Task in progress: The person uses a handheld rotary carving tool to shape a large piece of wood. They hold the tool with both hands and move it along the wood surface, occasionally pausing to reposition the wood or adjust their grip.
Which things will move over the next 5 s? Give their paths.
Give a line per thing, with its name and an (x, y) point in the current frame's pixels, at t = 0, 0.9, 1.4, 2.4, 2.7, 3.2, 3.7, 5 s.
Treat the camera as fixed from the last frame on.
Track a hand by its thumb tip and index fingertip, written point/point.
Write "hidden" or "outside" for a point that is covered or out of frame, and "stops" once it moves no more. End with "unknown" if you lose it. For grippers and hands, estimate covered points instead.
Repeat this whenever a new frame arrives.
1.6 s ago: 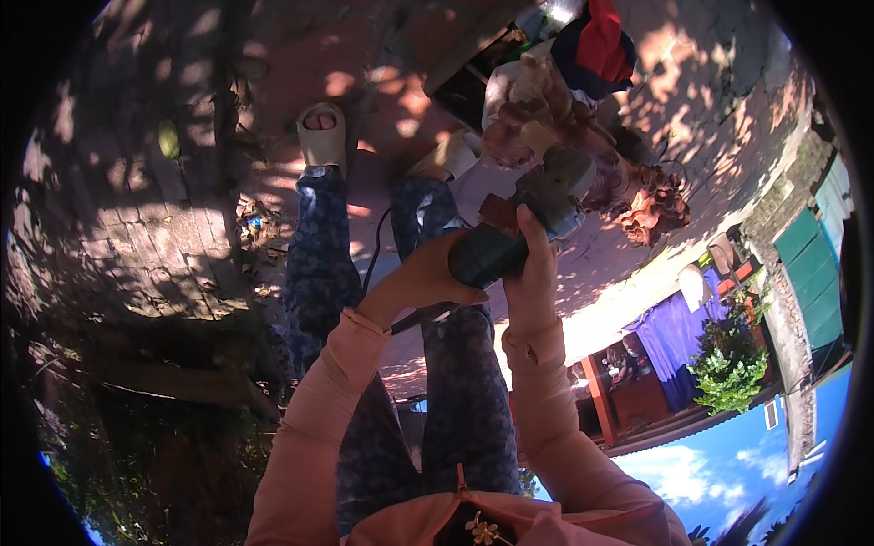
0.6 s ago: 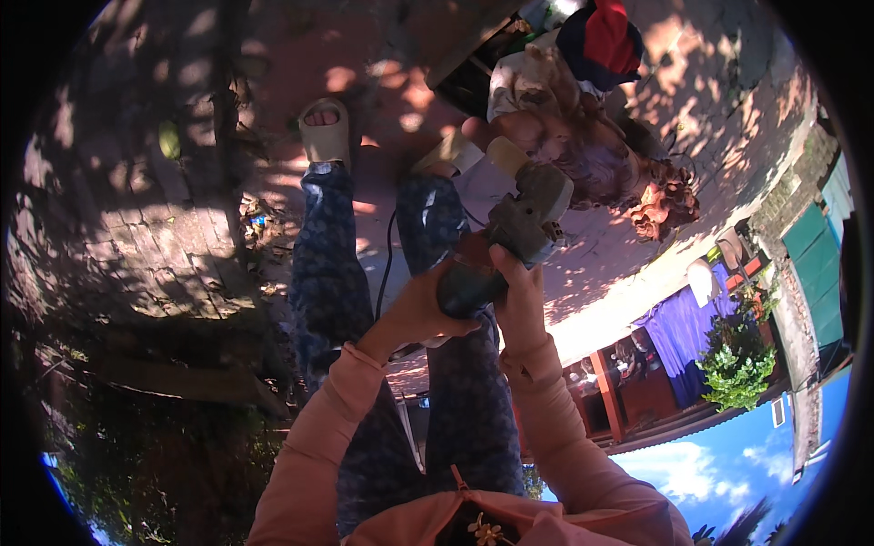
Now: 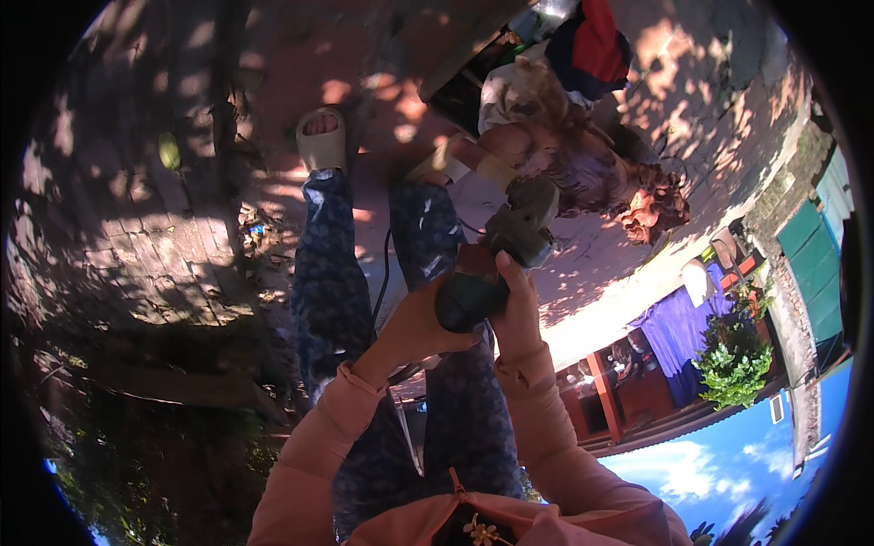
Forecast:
green handheld rotary grinder: (498, 262) (526, 237) (525, 233) (550, 165) (542, 180) (552, 190) (555, 189) (521, 240)
left hand: (475, 339)/(461, 283) (508, 321)/(495, 267) (529, 337)/(513, 288) (588, 237)/(573, 221) (587, 256)/(569, 237) (576, 279)/(551, 249) (560, 278)/(538, 247) (492, 319)/(468, 255)
right hand: (511, 251)/(494, 231) (536, 227)/(513, 213) (522, 229)/(514, 220) (545, 130)/(534, 148) (533, 143)/(523, 163) (562, 167)/(536, 180) (567, 169)/(537, 177) (551, 237)/(505, 217)

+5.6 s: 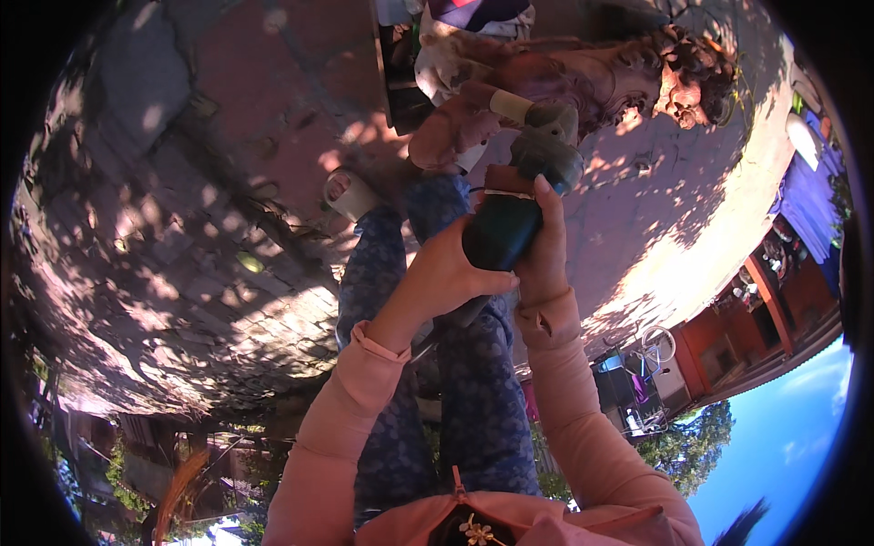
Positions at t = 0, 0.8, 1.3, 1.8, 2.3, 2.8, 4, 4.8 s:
green handheld rotary grinder: (523, 191) (512, 198) (494, 212) (493, 214) (511, 204) (521, 208) (506, 209) (520, 201)
left hand: (512, 283)/(490, 227) (475, 286)/(464, 224) (465, 291)/(444, 229) (467, 297)/(445, 235) (486, 295)/(479, 232) (490, 296)/(481, 237) (480, 300)/(477, 235) (487, 295)/(485, 233)
right hand: (542, 179)/(498, 175) (534, 196)/(492, 176) (520, 211)/(474, 184) (522, 207)/(477, 185) (534, 190)/(504, 175) (541, 199)/(509, 184) (514, 197)/(508, 176) (522, 191)/(514, 176)

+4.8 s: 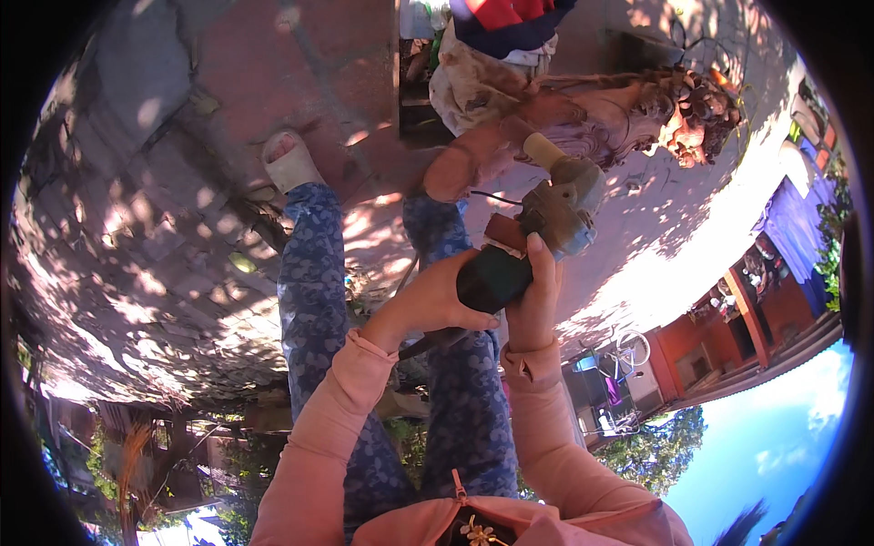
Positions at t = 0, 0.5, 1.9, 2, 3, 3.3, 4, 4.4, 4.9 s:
green handheld rotary grinder: (530, 243) (523, 244) (514, 244) (521, 241) (526, 242) (528, 245) (527, 237) (522, 233) (507, 239)
left hand: (493, 328)/(491, 266) (479, 328)/(485, 264) (477, 331)/(478, 267) (481, 328)/(483, 264) (484, 324)/(487, 263) (487, 327)/(492, 265) (490, 319)/(489, 256) (495, 313)/(474, 246) (482, 323)/(458, 258)
right hand: (534, 239)/(526, 217) (520, 238)/(522, 218) (518, 242)/(509, 218) (523, 238)/(516, 214) (525, 238)/(526, 216) (528, 240)/(530, 217) (529, 233)/(524, 212) (526, 228)/(514, 209) (522, 231)/(492, 217)

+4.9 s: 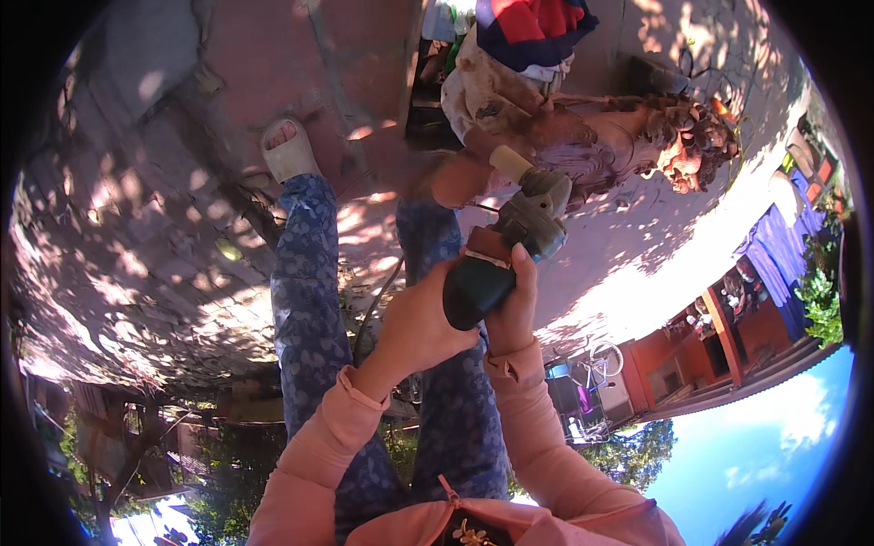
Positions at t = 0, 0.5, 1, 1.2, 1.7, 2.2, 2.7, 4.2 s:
green handheld rotary grinder: (507, 251) (527, 225) (515, 234) (533, 211) (497, 249) (492, 272) (533, 250) (532, 262)
left hand: (477, 332)/(456, 266) (490, 307)/(480, 242) (496, 328)/(471, 265) (511, 305)/(492, 244) (497, 346)/(459, 284) (485, 351)/(454, 289) (498, 326)/(486, 258) (506, 332)/(487, 270)
right hand: (523, 246)/(492, 228) (532, 216)/(520, 203) (521, 223)/(501, 214) (537, 193)/(522, 189) (500, 237)/(479, 228) (503, 261)/(479, 245) (545, 246)/(527, 224) (558, 261)/(518, 236)

